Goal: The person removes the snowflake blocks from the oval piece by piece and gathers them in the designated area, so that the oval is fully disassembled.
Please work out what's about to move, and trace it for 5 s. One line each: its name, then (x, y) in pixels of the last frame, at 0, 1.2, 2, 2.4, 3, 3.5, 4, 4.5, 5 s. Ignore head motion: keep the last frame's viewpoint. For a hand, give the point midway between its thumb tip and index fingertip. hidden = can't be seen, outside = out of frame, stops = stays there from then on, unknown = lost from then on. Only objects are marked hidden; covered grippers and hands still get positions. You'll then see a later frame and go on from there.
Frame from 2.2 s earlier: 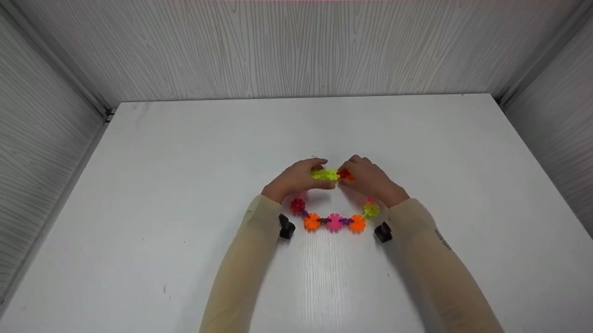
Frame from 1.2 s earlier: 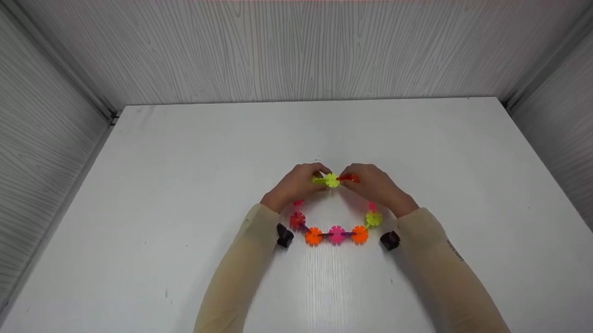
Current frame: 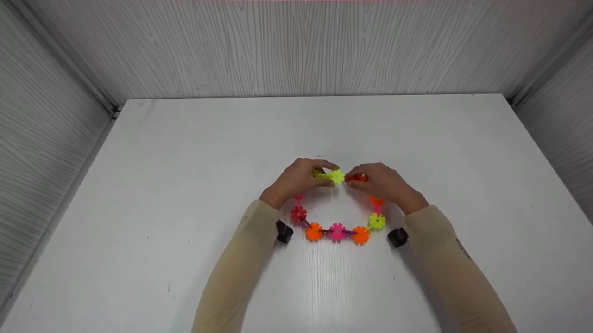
yellow snowflake block: (337, 177) (339, 179) (340, 178) (341, 178) (346, 177) (345, 179) (352, 180) (363, 170) (392, 162)
yellow snowflake block: (318, 173) (319, 175) (318, 172) (318, 173) hidden hidden hidden (324, 179) (323, 184)
right hand: (343, 179) (332, 177) (334, 175) (336, 175) (339, 176) (338, 177) (347, 178) (356, 165) (389, 156)

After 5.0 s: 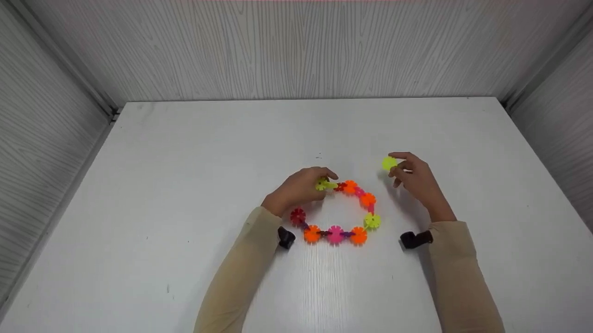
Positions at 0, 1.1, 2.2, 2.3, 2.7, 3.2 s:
yellow snowflake block: (389, 164) (407, 171) (406, 172) (405, 172) (403, 173) hidden
left hand: (328, 183) (319, 176) (312, 174) (313, 175) stops
right hand: (386, 158) (406, 164) (404, 165) (404, 166) (404, 165) (381, 154)

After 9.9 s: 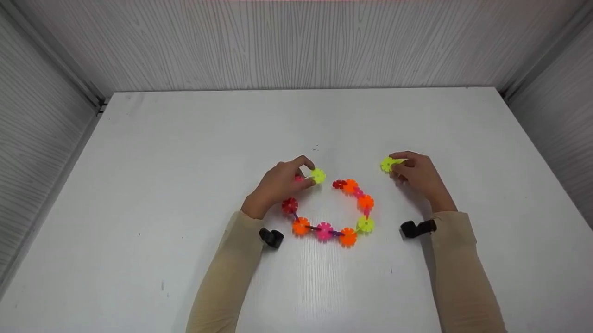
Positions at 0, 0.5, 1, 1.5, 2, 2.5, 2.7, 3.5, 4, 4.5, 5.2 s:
yellow snowflake block: (318, 176) (318, 176) (319, 177) (320, 176) (321, 180) (322, 180) (323, 181) (327, 183) stops
right hand: (388, 158) (389, 159) (387, 160) (387, 156) (360, 155) (328, 176) (324, 180) stops

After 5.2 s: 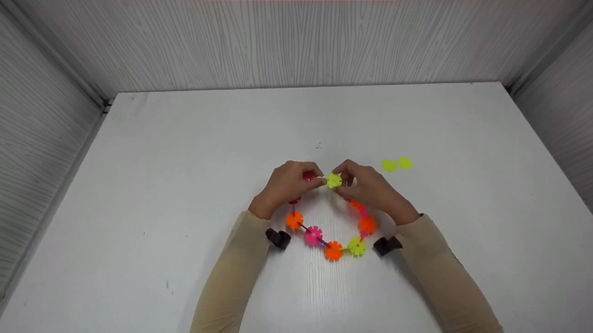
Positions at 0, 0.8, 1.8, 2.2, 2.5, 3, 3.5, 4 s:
yellow snowflake block: (334, 180) (341, 172) (417, 139) (434, 145) (437, 149) (439, 157) (436, 161) (423, 162)
right hand: (330, 178) (338, 168) (411, 134) (429, 139) (432, 144) (434, 151) (432, 155) (418, 157)

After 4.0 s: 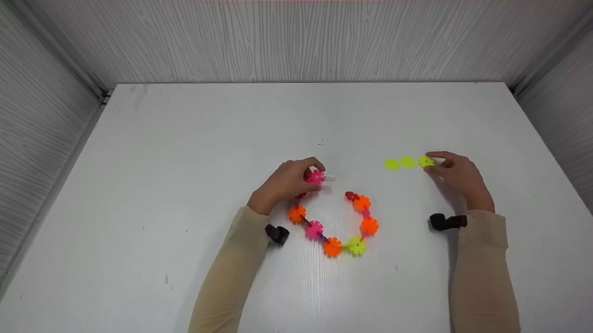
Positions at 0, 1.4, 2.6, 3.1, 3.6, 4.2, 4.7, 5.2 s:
white snowflake block: (328, 178) (329, 178) (335, 180) (337, 180) (337, 178) (340, 177) (355, 167) (372, 163)
right hand: (421, 157) (373, 149) (330, 181) (332, 179) (331, 177) (331, 175) (347, 164) (367, 158)

